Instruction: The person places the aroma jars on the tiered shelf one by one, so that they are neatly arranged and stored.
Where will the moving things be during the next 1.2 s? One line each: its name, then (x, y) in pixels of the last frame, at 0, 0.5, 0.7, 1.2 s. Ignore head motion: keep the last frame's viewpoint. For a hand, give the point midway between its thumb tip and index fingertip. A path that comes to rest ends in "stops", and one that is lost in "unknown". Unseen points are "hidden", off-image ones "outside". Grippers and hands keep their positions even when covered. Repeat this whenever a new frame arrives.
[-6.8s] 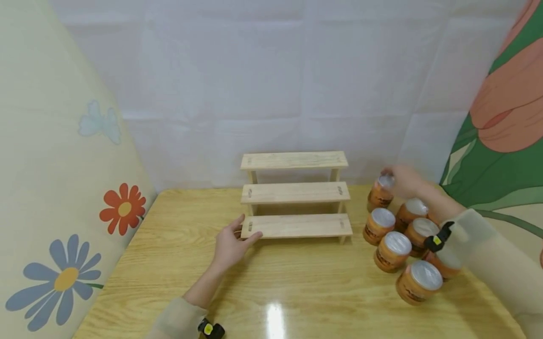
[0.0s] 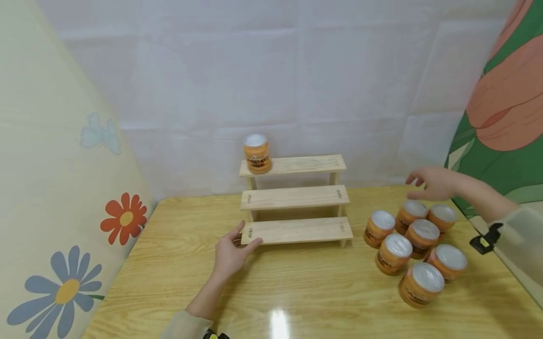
orange aroma jar with white lid: (411, 214) (408, 215) (408, 215) (399, 195)

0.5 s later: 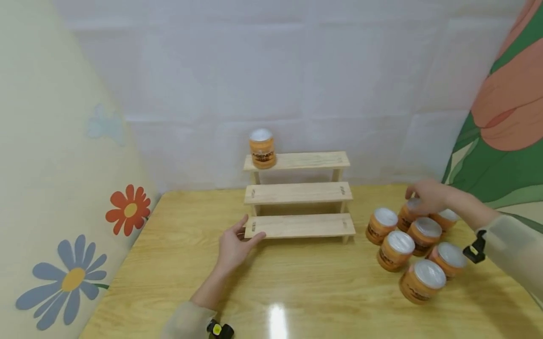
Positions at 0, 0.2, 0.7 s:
orange aroma jar with white lid: (411, 213) (410, 212) (403, 192)
right hand: (387, 203) (388, 204) (384, 185)

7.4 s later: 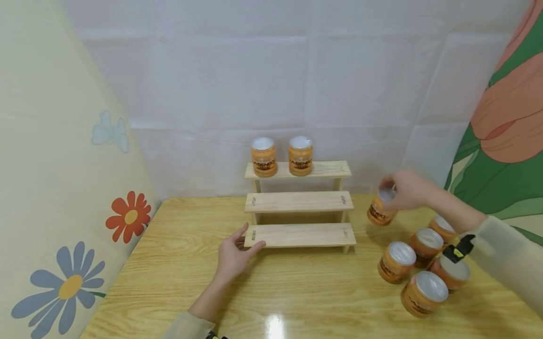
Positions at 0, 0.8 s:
orange aroma jar with white lid: (383, 207) (362, 157)
right hand: (361, 198) (341, 149)

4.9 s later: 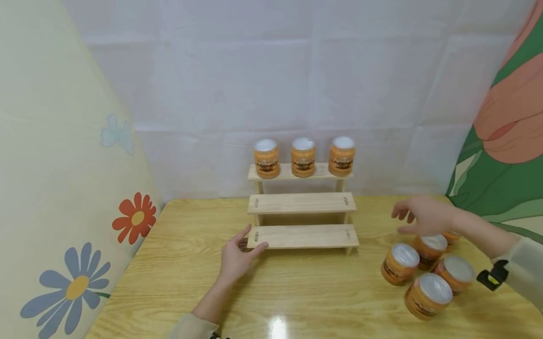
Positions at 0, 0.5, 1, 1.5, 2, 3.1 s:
orange aroma jar with white lid: (400, 264) (400, 264) (398, 263) (396, 240) (378, 205) (291, 197)
right hand: (373, 224) (372, 242) (372, 253) (376, 230) (357, 195) (271, 189)

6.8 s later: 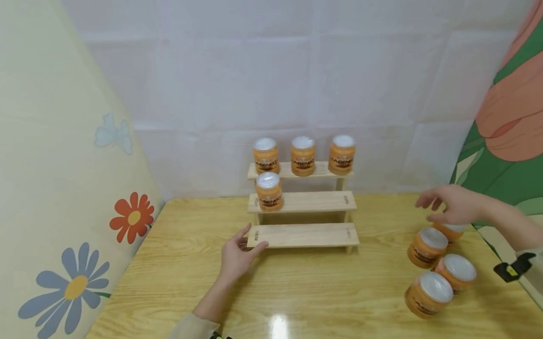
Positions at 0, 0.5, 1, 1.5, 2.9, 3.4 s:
orange aroma jar with white lid: (428, 248) (428, 248) (426, 248) (419, 239) (332, 186) (311, 186)
right hand: (398, 212) (396, 229) (400, 240) (394, 229) (312, 177) (288, 179)

